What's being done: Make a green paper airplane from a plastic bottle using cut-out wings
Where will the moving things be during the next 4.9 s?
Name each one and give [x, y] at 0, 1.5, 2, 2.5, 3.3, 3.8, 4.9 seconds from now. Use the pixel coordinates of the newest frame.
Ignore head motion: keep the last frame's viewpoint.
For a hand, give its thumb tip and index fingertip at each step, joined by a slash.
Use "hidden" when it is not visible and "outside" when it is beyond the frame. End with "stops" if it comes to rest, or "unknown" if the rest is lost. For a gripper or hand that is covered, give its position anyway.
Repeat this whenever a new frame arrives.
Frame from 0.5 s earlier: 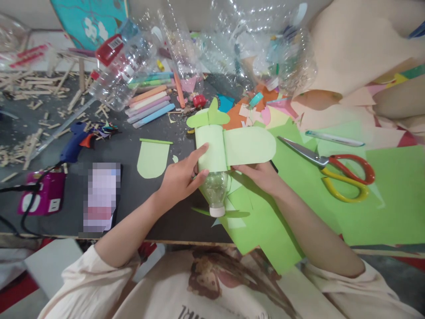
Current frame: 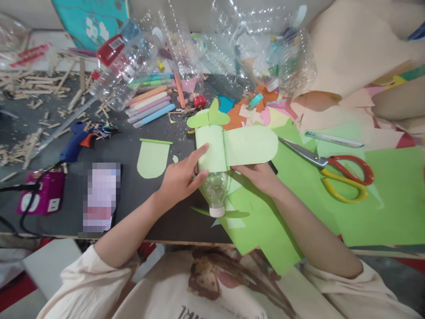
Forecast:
right hand: [229, 165]/[228, 161] [230, 160]/[232, 170] [228, 166]/[223, 166] [227, 169]/[222, 169] [226, 168]/[215, 150] [226, 169]/[215, 152] [225, 168]/[217, 146]

